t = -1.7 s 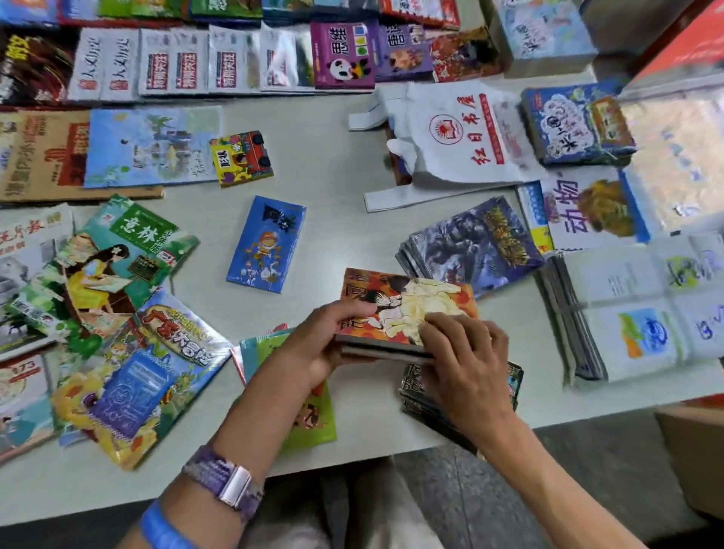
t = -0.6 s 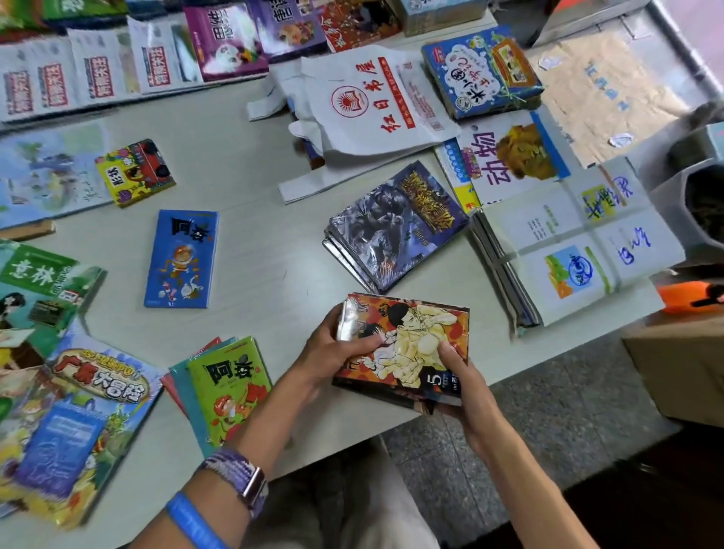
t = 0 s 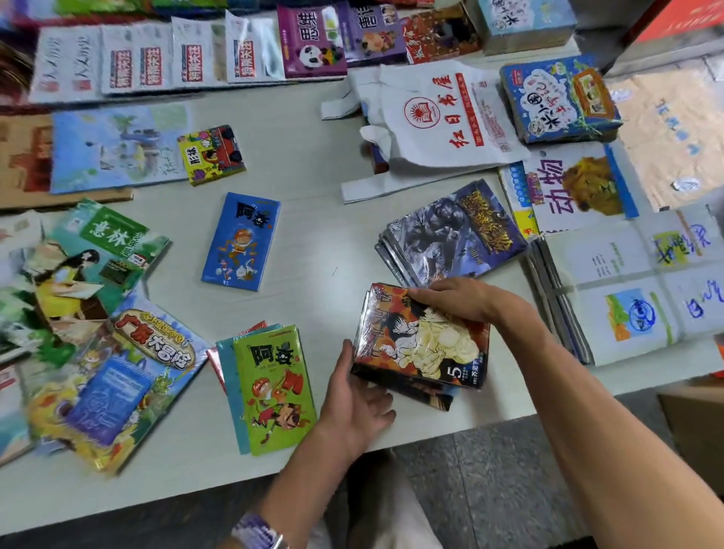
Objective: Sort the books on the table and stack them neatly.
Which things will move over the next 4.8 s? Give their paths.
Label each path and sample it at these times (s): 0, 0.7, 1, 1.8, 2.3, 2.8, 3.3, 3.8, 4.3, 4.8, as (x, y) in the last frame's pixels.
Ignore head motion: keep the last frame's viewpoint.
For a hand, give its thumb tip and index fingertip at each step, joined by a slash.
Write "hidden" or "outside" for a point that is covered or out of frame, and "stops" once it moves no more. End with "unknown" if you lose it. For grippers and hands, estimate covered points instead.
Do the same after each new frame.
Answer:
orange-covered manga stack: (423, 336) (410, 346) stops
small blue comic book: (241, 241) (241, 241) (241, 241) (231, 299) (272, 373) (254, 381) (250, 374) (223, 387) (159, 400) (159, 400)
stack of small green, teal and red comics: (271, 388) (271, 388) (271, 388) (271, 388) (271, 388) (241, 394) (242, 357) (230, 381) (213, 371) (213, 371)
left hand: (357, 338)/(386, 370) (285, 312)/(300, 335) (199, 282)/(200, 269) (204, 333)/(203, 320) (242, 412)/(245, 411) (252, 395)/(240, 390) (249, 386)/(235, 353) (150, 430)/(142, 408) outside (47, 437)/(47, 389)
right hand: (405, 290)/(421, 310) (370, 281)/(382, 277) (250, 291)/(261, 276) (262, 315)/(258, 322) (309, 385)/(307, 391) (269, 402)/(286, 372) (264, 380)/(281, 351) (238, 386)/(233, 357) (143, 428)/(158, 436) (134, 414)/(148, 412)

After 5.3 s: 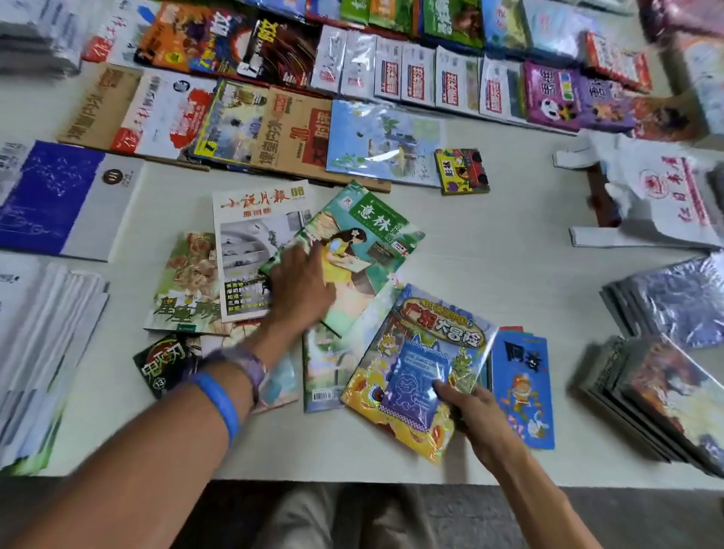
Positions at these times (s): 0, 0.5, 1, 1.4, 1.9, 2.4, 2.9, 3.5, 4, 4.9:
yellow plastic-wrapped comic with blue packet: (421, 371) (466, 355) (414, 344) (386, 340) (415, 370) (433, 341) (480, 331) (430, 340) (410, 385) (404, 331)
green magazine with girl in yellow dress: (343, 257) (380, 318) (344, 332) (330, 343) (359, 384) (399, 379) (408, 339) (423, 324) (358, 370) (358, 303)
blue and white-green magazines: (339, 357) (339, 357) (339, 357) (362, 258) (384, 280) (415, 263) (464, 235) (431, 308) hidden hidden
white magazine with red title: (260, 247) (260, 247) (260, 247) (260, 247) (260, 247) (260, 247) (260, 247) (260, 247) (260, 247) (326, 325)
left hand: (333, 284)/(311, 248) (348, 354)/(335, 335) (328, 369)/(309, 356) (344, 345)/(328, 347) (383, 388)/(371, 364) (403, 340)/(400, 343) (430, 362)/(416, 325) (400, 356)/(375, 324) (371, 332)/(360, 337) (319, 374)/(324, 367)
right hand: (435, 386)/(437, 390) (492, 373)/(480, 359) (435, 347)/(428, 350) (406, 341)/(413, 329) (437, 363)/(438, 360) (457, 317)/(457, 326) (499, 348)/(499, 326) (449, 361)/(448, 350) (431, 370)/(436, 335) (424, 315)/(419, 294)

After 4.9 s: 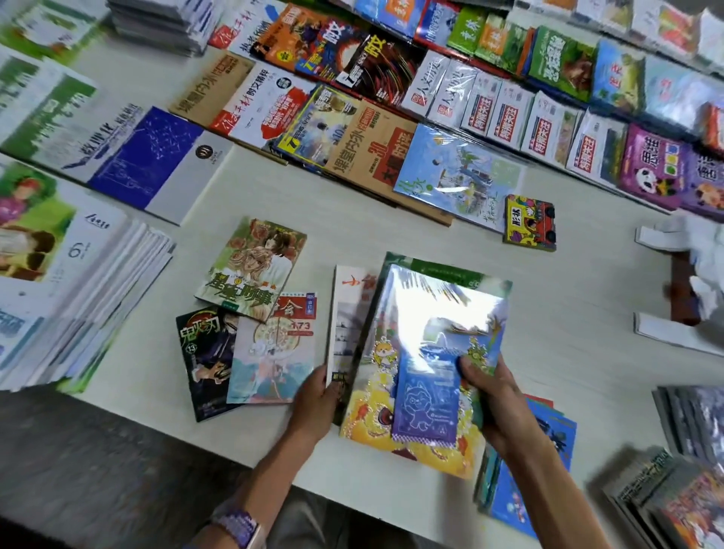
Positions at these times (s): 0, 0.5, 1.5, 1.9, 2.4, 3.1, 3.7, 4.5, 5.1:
yellow plastic-wrapped comic with blue packet: (428, 371) (385, 363) (421, 351) stops
green magazine with girl in yellow dress: (390, 328) (349, 330) (354, 324) stops
white magazine with red title: (353, 340) (326, 342) hidden hidden hidden hidden hidden hidden hidden
green and brown illustrated book: (251, 268) (251, 268) (285, 343) (280, 346) (226, 360) (347, 359) (387, 306) stops
pink and teal book numbered 173: (273, 351) (274, 340) (251, 329) (246, 349) (180, 361) (302, 345) hidden hidden hidden
black manga book: (208, 361) (208, 361) (208, 361) (207, 349) (236, 348) (277, 347) (376, 376) (388, 384) (388, 384)
left hand: (334, 385)/(341, 379) (291, 346)/(295, 356) (263, 367)/(255, 359) (249, 367)/(240, 366) (206, 393)/(205, 373) (263, 349)/(266, 339) (343, 363)/(336, 351) (517, 464)/(509, 407) (463, 406)/(458, 380)
right hand: (453, 363)/(453, 339) (408, 350)/(415, 352) (290, 353)/(307, 347) (282, 371)/(292, 356) (226, 370)/(253, 352) (363, 374)/(360, 356) (440, 361)/(428, 360) (563, 489)/(557, 476) (499, 454)/(494, 436)

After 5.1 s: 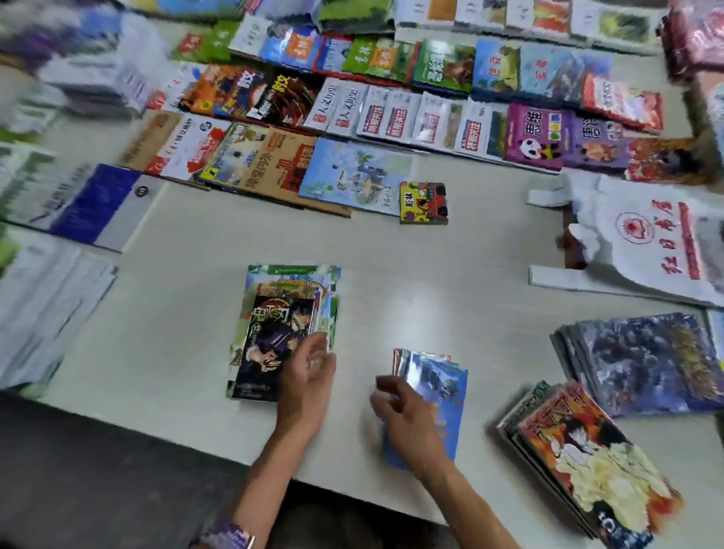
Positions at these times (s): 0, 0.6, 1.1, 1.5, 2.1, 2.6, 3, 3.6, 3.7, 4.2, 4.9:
yellow plastic-wrapped comic with blue packet: (321, 323) (287, 303) (301, 313) (322, 319) (383, 284) stops
green magazine with girl in yellow dress: (255, 311) (255, 311) (255, 311) (255, 311) (285, 332) (283, 334) (290, 337) (256, 344) (227, 348) (205, 329) (102, 378)
blue and white-green magazines: hidden hidden hidden hidden hidden hidden hidden (261, 264) (237, 262) (201, 319) (109, 361)
white magazine with red title: hidden hidden hidden hidden hidden hidden hidden hidden hidden (198, 308) (86, 358)
green and brown illustrated book: (285, 291) (282, 299) (308, 307) (323, 325) (389, 287) stops
pink and teal book numbered 173: hidden hidden (271, 317) (293, 319) hidden hidden hidden hidden hidden hidden hidden
black manga book: (271, 348) (287, 350) (307, 356) (337, 349) (402, 308) stops
left hand: (323, 355)/(320, 334) (268, 345)/(257, 343) (262, 345)/(261, 332) (270, 348)/(270, 336) (260, 350)/(234, 341) (263, 353)/(244, 348) (272, 348)/(249, 350) (236, 372)/(227, 352) (208, 381)/(198, 354) (175, 351)/(155, 333) (96, 393)/(104, 374)
right hand: (368, 396)/(367, 382) (287, 347)/(302, 340) (310, 347)/(337, 344) (329, 341)/(344, 337) (400, 303)/(424, 312) (328, 357)/(331, 351) (361, 352)/(358, 346) (280, 363)/(299, 363) (261, 350)/(277, 341) (248, 326)/(224, 313) (35, 382)/(78, 375)

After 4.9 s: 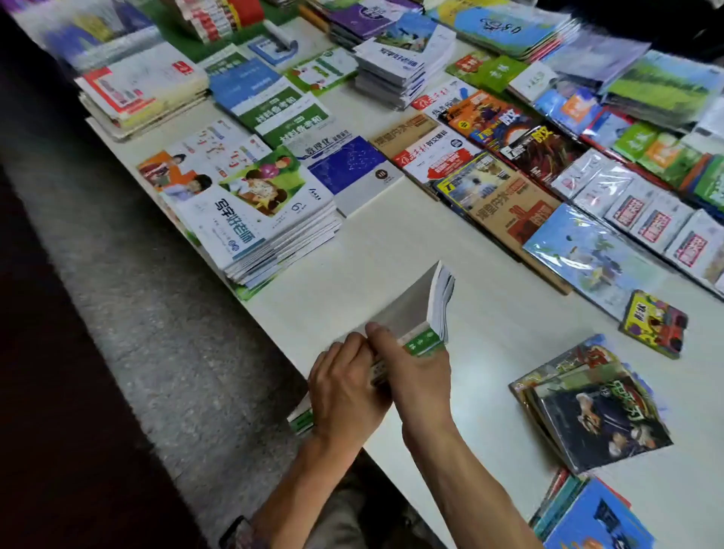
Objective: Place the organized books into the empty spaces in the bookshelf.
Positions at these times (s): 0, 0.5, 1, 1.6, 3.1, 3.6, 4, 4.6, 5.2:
green magazine with girl in yellow dress: (390, 351) (266, 539) outside hidden hidden hidden hidden hidden hidden
blue and white-green magazines: (407, 342) (300, 484) outside outside hidden hidden hidden hidden hidden
white magazine with red title: (390, 328) (281, 445) outside outside hidden hidden hidden hidden hidden
left hand: (380, 360)/(380, 343) (269, 506)/(267, 479) outside outside unknown
right hand: (369, 334)/(381, 340) (282, 456)/(281, 452) outside outside unknown

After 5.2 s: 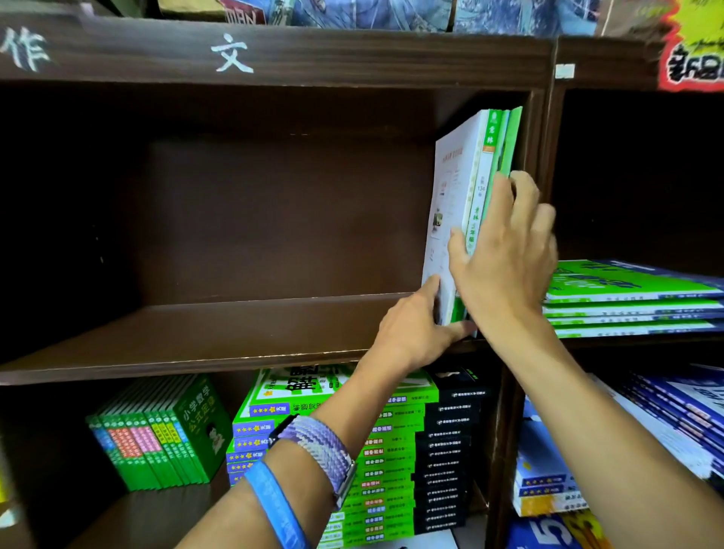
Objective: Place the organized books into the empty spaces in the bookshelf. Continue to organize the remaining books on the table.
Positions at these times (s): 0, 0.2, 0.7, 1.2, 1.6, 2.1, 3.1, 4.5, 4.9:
green magazine with girl in yellow dress: (503, 187) (498, 207) (490, 213) (493, 210) (485, 213) (488, 213) hidden hidden hidden
blue and white-green magazines: (482, 204) (481, 213) (475, 215) (480, 213) (472, 215) (474, 216) hidden hidden hidden
left hand: (475, 323)/(449, 282) (480, 322)/(444, 294) (472, 319)/(444, 266) (461, 320)/(444, 246) (441, 323)/(433, 250) (453, 321)/(434, 260) outside unknown
right hand: (460, 230)/(503, 184) (469, 255)/(499, 221) (479, 277)/(489, 261) (449, 268)/(485, 259) (442, 263)/(461, 266) (437, 279)/(465, 276) outside unknown

